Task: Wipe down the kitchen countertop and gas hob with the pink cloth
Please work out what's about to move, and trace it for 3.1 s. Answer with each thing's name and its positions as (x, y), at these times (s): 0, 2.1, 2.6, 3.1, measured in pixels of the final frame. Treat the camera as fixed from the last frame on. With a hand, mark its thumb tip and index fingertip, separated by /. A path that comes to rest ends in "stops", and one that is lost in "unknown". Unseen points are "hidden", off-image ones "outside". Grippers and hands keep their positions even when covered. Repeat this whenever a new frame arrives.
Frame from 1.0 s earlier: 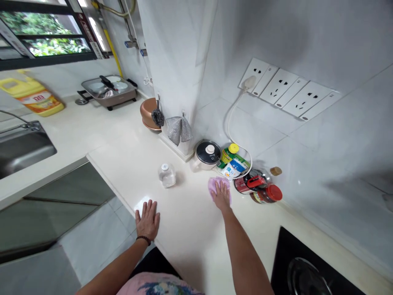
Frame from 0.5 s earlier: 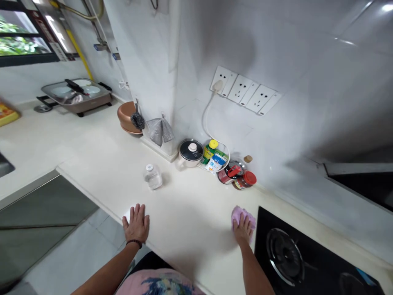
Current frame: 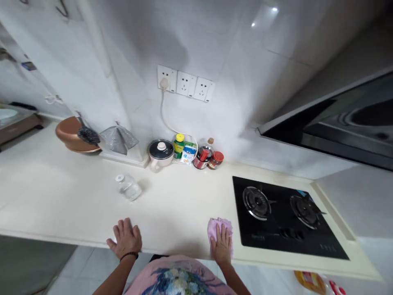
pink cloth: (220, 233) (250, 233) (272, 242) (247, 233)
right hand: (213, 237)/(218, 226) (243, 235)/(245, 224) (263, 239)/(265, 232) (239, 234)/(240, 224)

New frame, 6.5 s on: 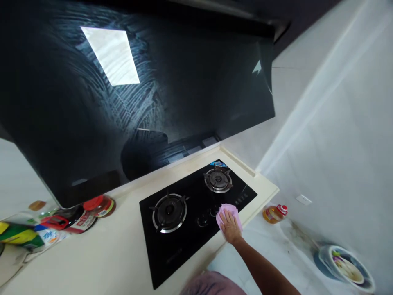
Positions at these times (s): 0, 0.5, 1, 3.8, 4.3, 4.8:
pink cloth: (228, 218) (227, 204) (240, 191) hidden hidden (198, 187)
right hand: (222, 222)/(220, 213) (223, 211)/(220, 202) (237, 198)/(233, 190) unknown

